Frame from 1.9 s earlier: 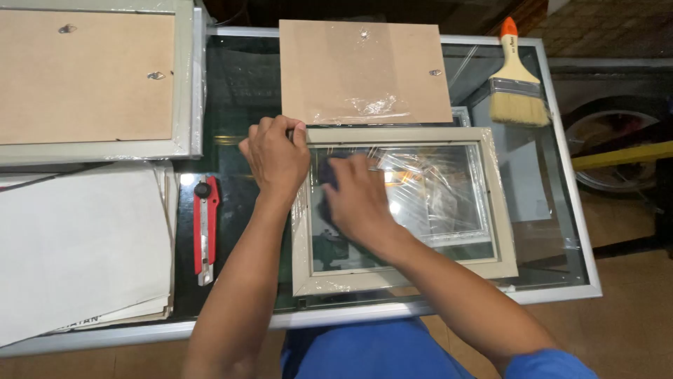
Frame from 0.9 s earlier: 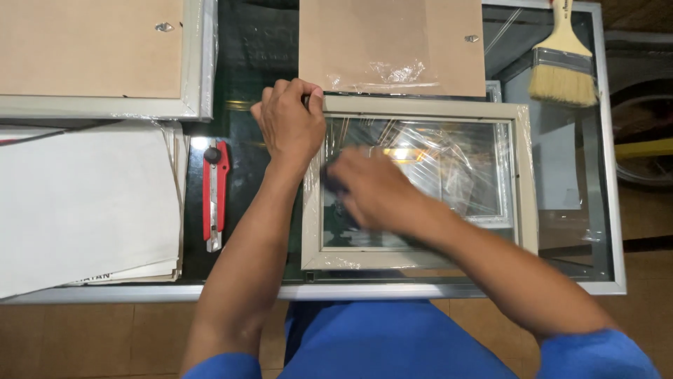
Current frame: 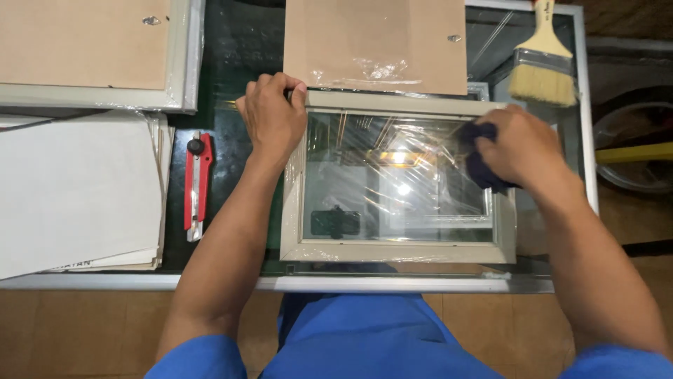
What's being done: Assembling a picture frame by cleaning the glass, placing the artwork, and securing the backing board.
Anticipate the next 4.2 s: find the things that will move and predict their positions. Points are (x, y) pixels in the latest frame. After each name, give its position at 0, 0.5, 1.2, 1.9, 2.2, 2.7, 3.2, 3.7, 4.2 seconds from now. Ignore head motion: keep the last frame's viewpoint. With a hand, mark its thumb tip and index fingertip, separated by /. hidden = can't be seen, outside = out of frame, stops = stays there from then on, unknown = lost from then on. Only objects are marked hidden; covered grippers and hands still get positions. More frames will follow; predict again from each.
dark blue cloth: (480, 154) (490, 240) (401, 171) (356, 176) (428, 150) (381, 153) (330, 124) (460, 127) (408, 159)
right hand: (486, 145)/(483, 126) (493, 234)/(477, 219) (423, 190)/(417, 176) (362, 174)/(360, 153) (438, 147)/(449, 138) (375, 163)/(393, 151) (326, 124)/(330, 117) (468, 114)/(474, 102) (402, 173)/(412, 135)

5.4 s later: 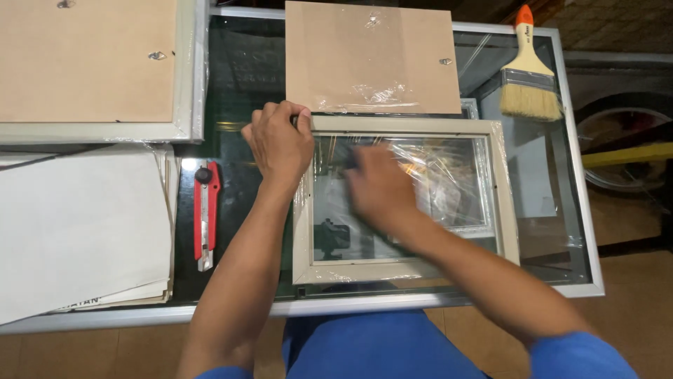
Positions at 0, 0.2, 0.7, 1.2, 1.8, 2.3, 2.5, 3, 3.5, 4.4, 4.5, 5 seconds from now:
dark blue cloth: (352, 161) (327, 171) (390, 179) (469, 212) (329, 223) (382, 151) (487, 144) (483, 243) (373, 206) (458, 149) (401, 146) (472, 148)
left hand: (306, 115)/(303, 117) (306, 116)/(300, 117) (306, 115)/(302, 117) (301, 113)/(301, 114) (303, 112)/(301, 115) (303, 114)/(304, 116) (301, 113)/(303, 115) (314, 114)/(302, 117) (320, 119)/(301, 117) stops
right hand: (348, 174)/(355, 158) (324, 181)/(332, 157) (383, 185)/(396, 172) (480, 228)/(462, 204) (340, 241)/(323, 214) (388, 154)/(385, 138) (489, 150)/(490, 134) (488, 255)/(470, 238) (374, 217)/(370, 194) (453, 158)/(468, 146) (394, 159)/(401, 146) (465, 149)/(487, 140)

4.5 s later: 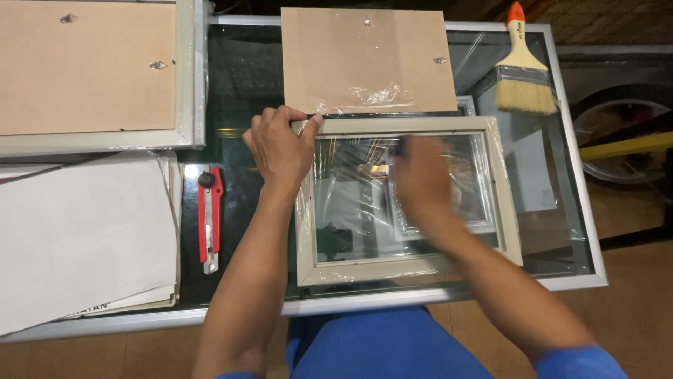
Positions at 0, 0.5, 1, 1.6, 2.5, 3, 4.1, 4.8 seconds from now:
dark blue cloth: (402, 148) (472, 148) (324, 151) (320, 153) (490, 241) (322, 215) (462, 172) (452, 154)
left hand: (320, 123)/(302, 123) (320, 122)/(304, 122) (306, 117)/(301, 123) (307, 117)/(301, 123) (320, 119)/(302, 120) (321, 124)/(301, 123) stops
right hand: (396, 161)/(402, 148) (465, 149)/(487, 140) (319, 162)/(321, 136) (319, 165)/(322, 146) (502, 253)/(480, 238) (325, 231)/(312, 215) (455, 184)/(469, 170) (445, 165)/(460, 154)

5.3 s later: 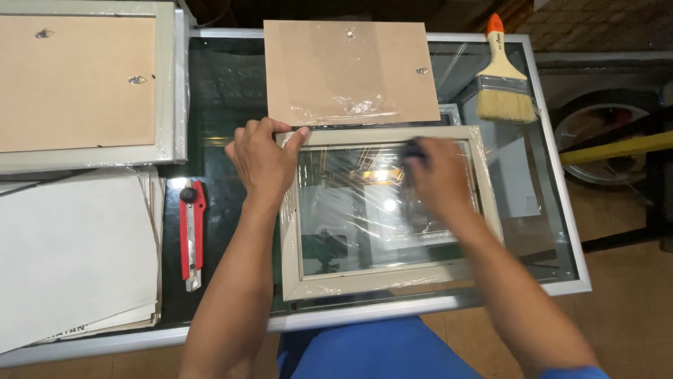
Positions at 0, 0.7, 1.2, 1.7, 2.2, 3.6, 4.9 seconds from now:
dark blue cloth: (413, 152) (307, 184) (304, 157) (451, 159) (360, 174) (358, 196) (395, 174)
left hand: (306, 135)/(287, 134) (290, 129)/(284, 134) (285, 124)/(281, 137) (300, 133)/(284, 134) stops
right hand: (411, 162)/(418, 147) (315, 191)/(305, 178) (302, 169)/(305, 150) (448, 168)/(457, 159) (358, 184)/(363, 172) (361, 211)/(362, 185) (393, 193)/(402, 173)

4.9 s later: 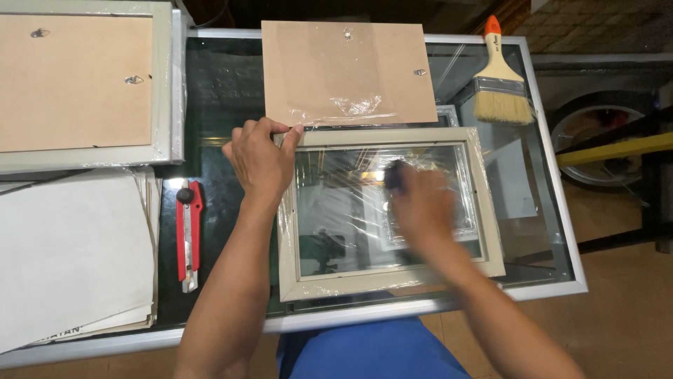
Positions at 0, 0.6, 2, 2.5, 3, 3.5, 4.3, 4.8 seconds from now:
dark blue cloth: (395, 176) (301, 162) (362, 178) (449, 155) (303, 155) (382, 192) (442, 159) (448, 233)
left hand: (298, 133)/(284, 135) (285, 127)/(279, 134) (294, 129)/(282, 134) stops
right hand: (393, 195)/(402, 174) (304, 179)/(305, 154) (369, 197)/(366, 171) (448, 163)/(465, 154) (300, 171)/(305, 153) (380, 207)/(381, 194) (442, 169)/(452, 160) (446, 249)/(437, 233)

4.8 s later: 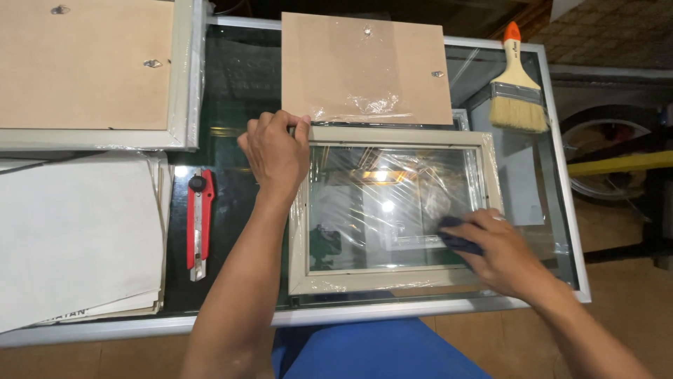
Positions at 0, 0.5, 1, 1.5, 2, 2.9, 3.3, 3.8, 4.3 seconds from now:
dark blue cloth: (459, 235) (384, 212) (312, 186) (405, 154) (323, 217) (486, 168) (481, 262) (347, 254) (383, 227)
right hand: (456, 250)/(448, 234) (395, 230)/(375, 212) (317, 204)/(316, 169) (397, 169)/(406, 152) (339, 240)/(323, 229) (480, 160)/(480, 147) (504, 262)/(477, 260) (358, 261)/(350, 263) (406, 238)/(387, 237)

